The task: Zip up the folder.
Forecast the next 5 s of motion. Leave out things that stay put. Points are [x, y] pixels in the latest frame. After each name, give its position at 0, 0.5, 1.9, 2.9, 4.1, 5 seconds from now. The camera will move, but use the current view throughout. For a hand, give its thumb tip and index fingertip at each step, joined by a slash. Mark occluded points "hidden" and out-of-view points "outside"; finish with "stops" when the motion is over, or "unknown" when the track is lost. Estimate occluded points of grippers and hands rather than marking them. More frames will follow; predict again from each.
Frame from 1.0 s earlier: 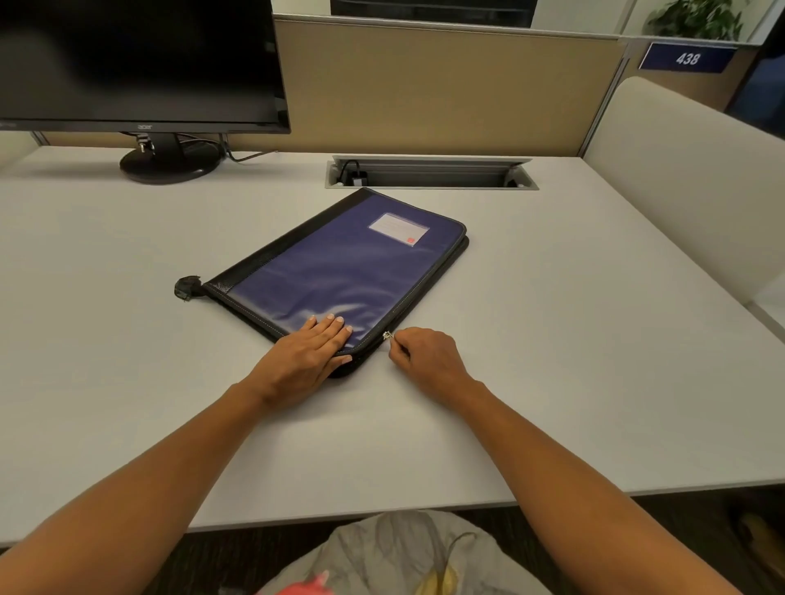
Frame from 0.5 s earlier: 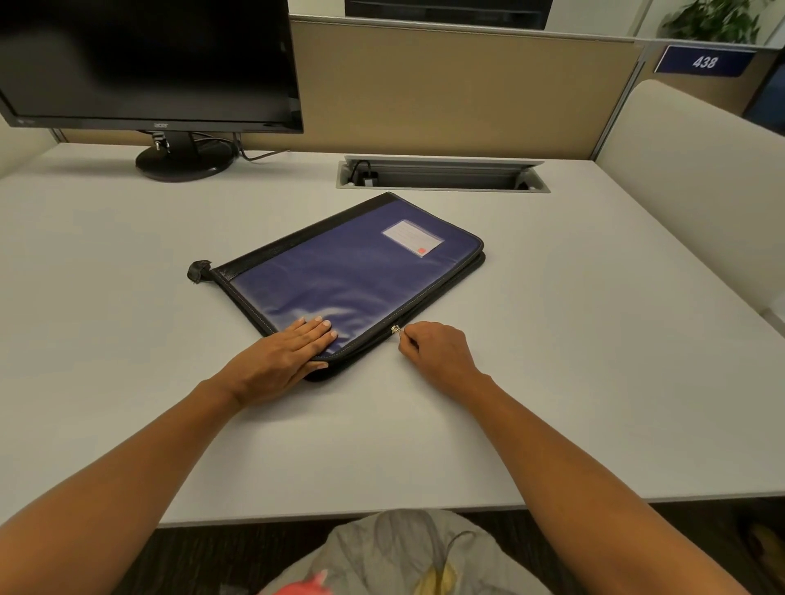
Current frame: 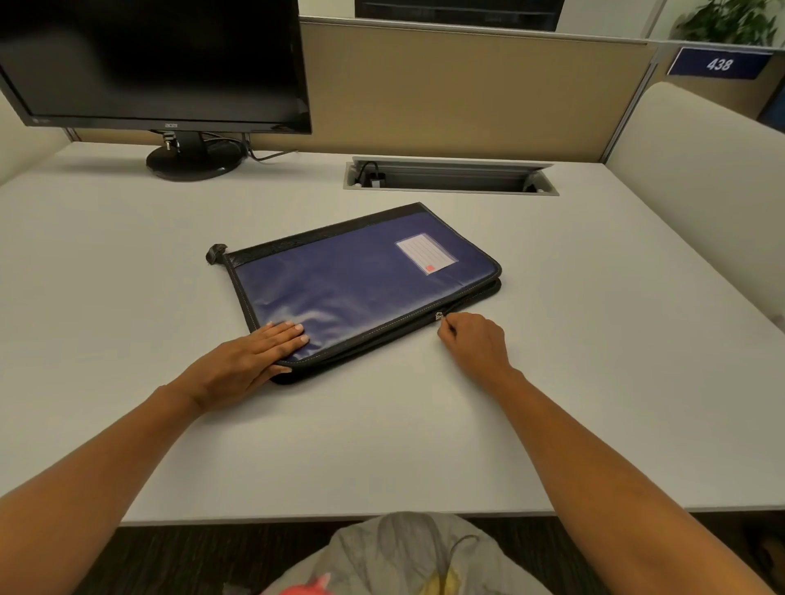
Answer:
blue zip folder with black trim: [357, 282] [359, 283] [347, 282] [344, 263] [320, 226] [299, 227]
left hand: [297, 362]/[293, 334] [323, 355]/[305, 340] [358, 330]/[358, 297] [361, 321]/[365, 288] [389, 237]/[385, 242] [291, 210]/[325, 199]
right hand: [447, 321]/[458, 340] [447, 322]/[457, 342] [470, 331]/[482, 354] [439, 343]/[455, 367] [443, 268]/[453, 292] [462, 252]/[465, 272]

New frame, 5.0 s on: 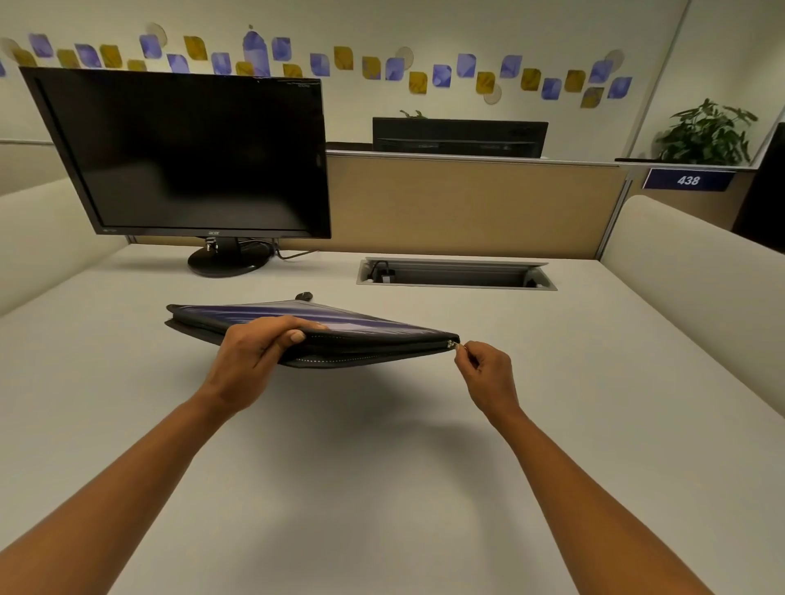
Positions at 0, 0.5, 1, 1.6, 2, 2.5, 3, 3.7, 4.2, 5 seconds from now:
blue zip folder with black trim: [309, 329] [308, 331] [331, 325] [358, 338] [394, 345] [392, 357] [398, 333] [410, 367] [410, 364] [405, 348]
left hand: [301, 322]/[331, 309] [297, 322]/[330, 310] [377, 329]/[377, 321] [390, 318]/[406, 316] [326, 296]/[334, 298] [327, 325]/[331, 334] [328, 324]/[334, 335] [347, 355]/[338, 364] [391, 393]/[369, 360] [390, 372]/[369, 343]
right hand: [459, 348]/[462, 367] [464, 342]/[468, 364] [380, 391]/[389, 358] [415, 360]/[425, 349] [481, 337]/[474, 334] [511, 270]/[496, 278] [466, 301]/[466, 303] [465, 357]/[479, 356] [424, 392]/[443, 365] [416, 372]/[433, 349]

